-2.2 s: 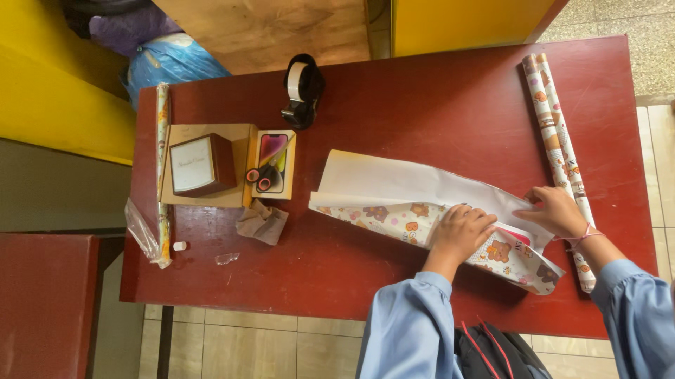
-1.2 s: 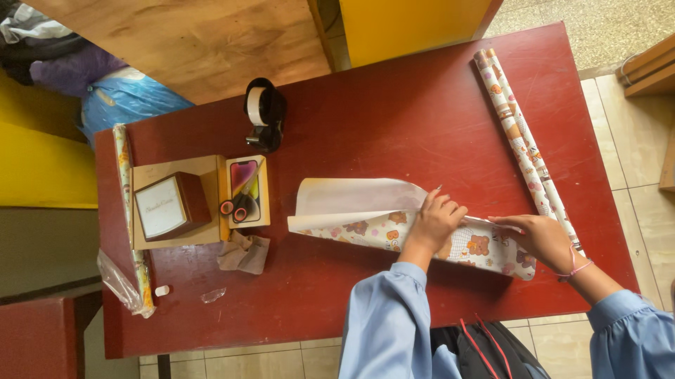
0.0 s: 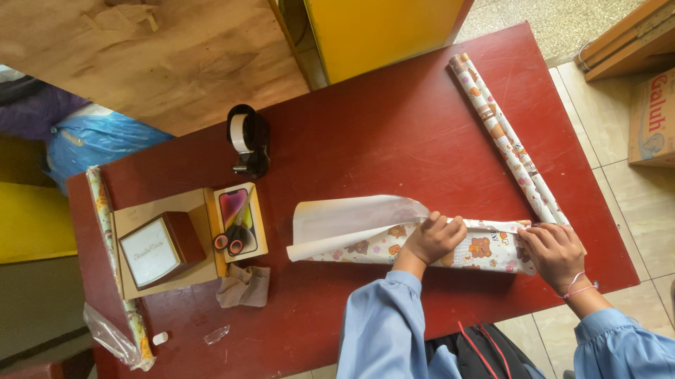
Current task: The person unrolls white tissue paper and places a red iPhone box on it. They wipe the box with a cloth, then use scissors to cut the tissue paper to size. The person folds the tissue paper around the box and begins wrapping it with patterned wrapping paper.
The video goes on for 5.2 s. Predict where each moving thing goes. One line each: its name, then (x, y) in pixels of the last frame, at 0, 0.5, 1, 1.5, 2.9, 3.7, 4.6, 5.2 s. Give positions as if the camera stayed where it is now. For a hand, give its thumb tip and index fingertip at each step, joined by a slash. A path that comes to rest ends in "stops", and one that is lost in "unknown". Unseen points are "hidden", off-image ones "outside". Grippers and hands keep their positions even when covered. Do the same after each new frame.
left hand: (454, 229)/(460, 226) (457, 229)/(459, 229) (430, 220)/(427, 214) (365, 202)/(366, 201) (415, 221)/(418, 225) (412, 219)/(413, 222) (313, 207)/(312, 190) (419, 229)/(425, 221)
right hand: (523, 237)/(521, 228) (476, 243)/(472, 218) (475, 237)/(465, 219) (476, 240)/(465, 222) stops

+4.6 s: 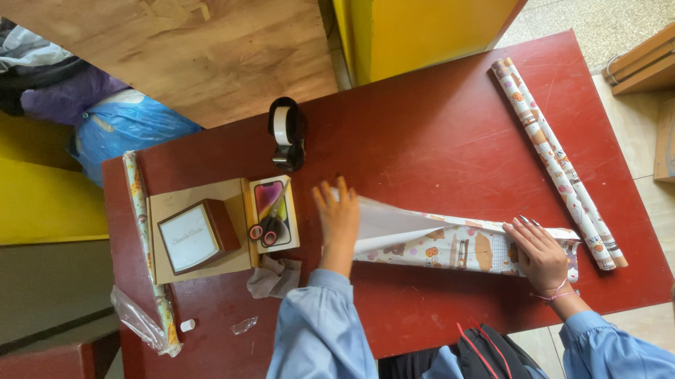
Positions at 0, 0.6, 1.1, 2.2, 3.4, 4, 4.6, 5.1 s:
left hand: (349, 203)/(349, 186) (459, 228)/(465, 219) (487, 232)/(490, 224) (488, 241)/(487, 235) (499, 233)/(505, 225) (506, 241)/(501, 228) stops
right hand: (518, 237)/(508, 222) (516, 238)/(513, 222) (540, 238)/(534, 226) (547, 255)/(547, 238) (556, 237)/(557, 243) (563, 240)/(576, 240) (561, 245)/(596, 235) (573, 244)/(576, 233)

